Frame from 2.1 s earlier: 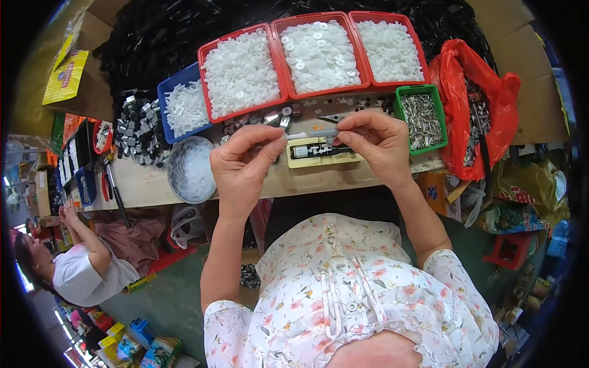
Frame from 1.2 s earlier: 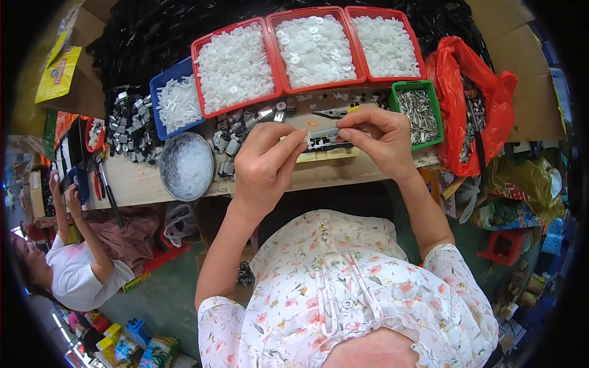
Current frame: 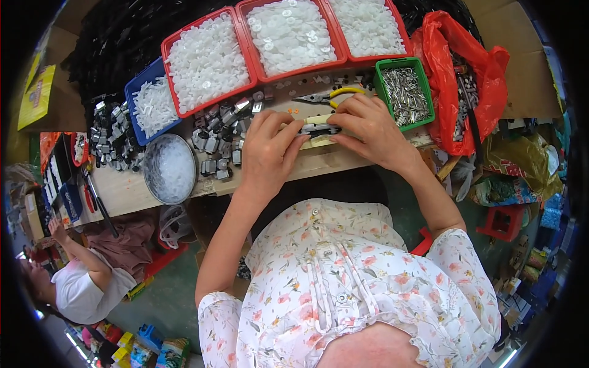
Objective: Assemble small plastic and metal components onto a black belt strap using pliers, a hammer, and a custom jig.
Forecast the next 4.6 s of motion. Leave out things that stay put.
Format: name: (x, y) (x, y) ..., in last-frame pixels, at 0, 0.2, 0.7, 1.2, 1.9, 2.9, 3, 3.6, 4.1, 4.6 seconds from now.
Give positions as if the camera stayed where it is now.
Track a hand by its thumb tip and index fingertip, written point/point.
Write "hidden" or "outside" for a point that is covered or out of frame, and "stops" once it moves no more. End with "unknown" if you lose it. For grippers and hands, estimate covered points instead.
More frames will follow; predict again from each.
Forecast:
long black plastic cover: hidden hidden hidden hidden outside (296, 128) (297, 134) (313, 111) (313, 133) (301, 134)
left hand: (301, 138)/(300, 123) (309, 135)/(310, 122) (306, 143)/(314, 126) (304, 142)/(313, 119) (281, 131)/(285, 108) (312, 134)/(318, 110) (306, 137)/(311, 108) (298, 131)/(291, 105) (216, 127)/(218, 110) (233, 134)/(236, 120)
right hand: (339, 139)/(335, 122) (336, 140)/(333, 121) (341, 129)/(339, 119) (419, 3)/outside outside (330, 136)/(320, 116) (329, 142)/(322, 120) (321, 118)/(316, 109) (322, 143)/(323, 122) (316, 143)/(316, 122)

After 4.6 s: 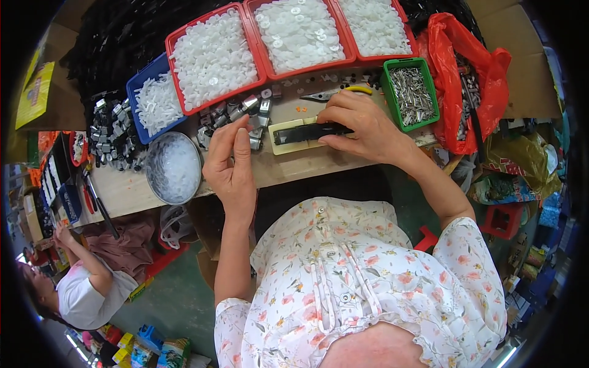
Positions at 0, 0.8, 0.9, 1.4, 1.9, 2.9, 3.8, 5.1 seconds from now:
small hammer with black handle: hidden hidden hidden (474, 102) (380, 145) (374, 152) (393, 150) (389, 155)
left hand: (242, 132)/(245, 118) (307, 144)/(305, 127) (305, 143)/(304, 127) (308, 139)/(308, 124) (305, 137)/(306, 122) (308, 138)/(308, 123) (327, 154)/(324, 133) (312, 148)/(310, 131)
right hand: (325, 142)/(325, 121) (350, 123)/(350, 105) (405, 89)/(406, 77) (474, 99)/(478, 95) (377, 145)/(372, 126) (374, 152)/(364, 129) (376, 146)/(369, 120) (371, 152)/(364, 129)

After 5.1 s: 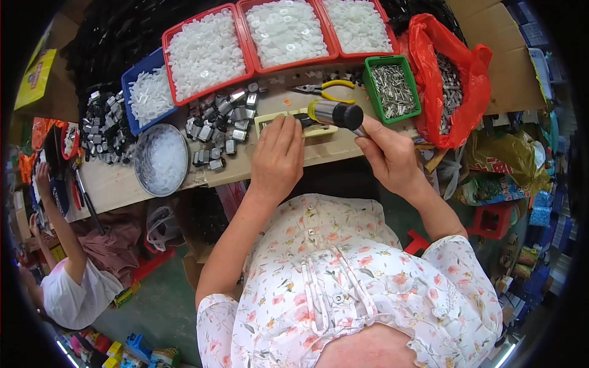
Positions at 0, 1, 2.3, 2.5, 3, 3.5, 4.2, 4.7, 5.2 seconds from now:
black housing base with fitted parts: hidden hidden (273, 124) (279, 124) (290, 145) (264, 188) hidden hidden hidden
long black plastic cover: (300, 121) (300, 121) (271, 124) (276, 124) (290, 144) (263, 186) hidden hidden hidden
small hammer with black handle: (370, 139) (415, 84) (413, 68) stops
yellow-handled pliers: (321, 89) (321, 89) (327, 89) (336, 102) (338, 125) (333, 116) (325, 93) stops
red plastic bag of gray parts: (445, 81) (445, 81) (445, 81) (445, 81) (445, 81) (445, 81) (438, 79) (430, 80) (433, 75)
left hand: (296, 141)/(294, 124) (297, 139)/(294, 123) (284, 123)/(277, 114) (290, 122)/(283, 115) (296, 125)/(304, 141) (269, 177)/(271, 190) (262, 208)/(262, 192) (326, 200)/(335, 180) (433, 147)/(443, 141)
right hand: (353, 140)/(345, 118) (411, 80)/(415, 69) (347, 103)/(341, 94) (354, 119)/(342, 103) (354, 134)/(351, 129) (348, 132)/(342, 120) (465, 124)/(475, 123) (470, 116)/(473, 115) (449, 147)/(449, 141)

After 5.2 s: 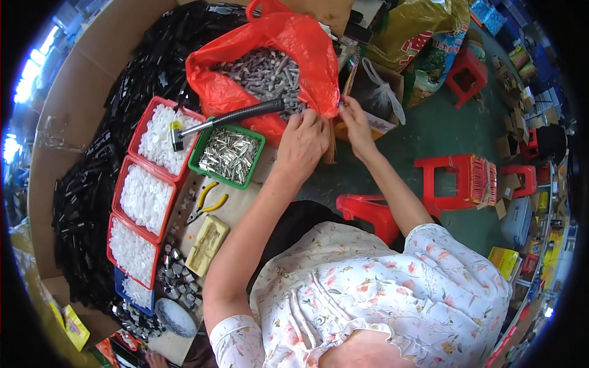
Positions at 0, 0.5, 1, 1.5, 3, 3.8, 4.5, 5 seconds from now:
small hammer with black handle: (228, 118) (228, 118) (228, 118) (228, 118) (228, 118) (213, 126) (204, 139) (204, 139)
red plastic bag of gray parts: (267, 70) (264, 56) (261, 71) (256, 63) (257, 65) (247, 65) stops
wooden stick: (330, 143) (292, 121) hidden hidden hidden hidden hidden hidden
left hand: (316, 138)/(319, 121) (256, 74)/(260, 65) (313, 147)/(320, 123) (300, 152)/(311, 127) (300, 151)/(304, 130) (273, 179)/(274, 161) (223, 115)/(235, 97) (218, 116)/(221, 111)
right hand: (342, 105)/(340, 98) (303, 108)/(306, 86) (328, 72)/(335, 53) (314, 37)/(308, 23) (296, 25)/(294, 25) (263, 129)/(254, 106) (259, 114)/(254, 97) (255, 118)/(248, 109)

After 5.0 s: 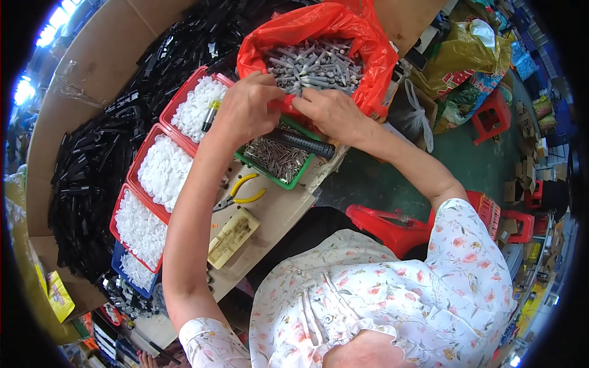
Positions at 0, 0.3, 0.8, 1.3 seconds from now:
left hand: (274, 106)/(278, 102) (271, 108)/(273, 99) (274, 91)/(275, 91) (254, 103)/(268, 102)
right hand: (308, 118)/(304, 106) (308, 120)/(302, 113) (313, 127)/(300, 114) (321, 133)/(310, 121)

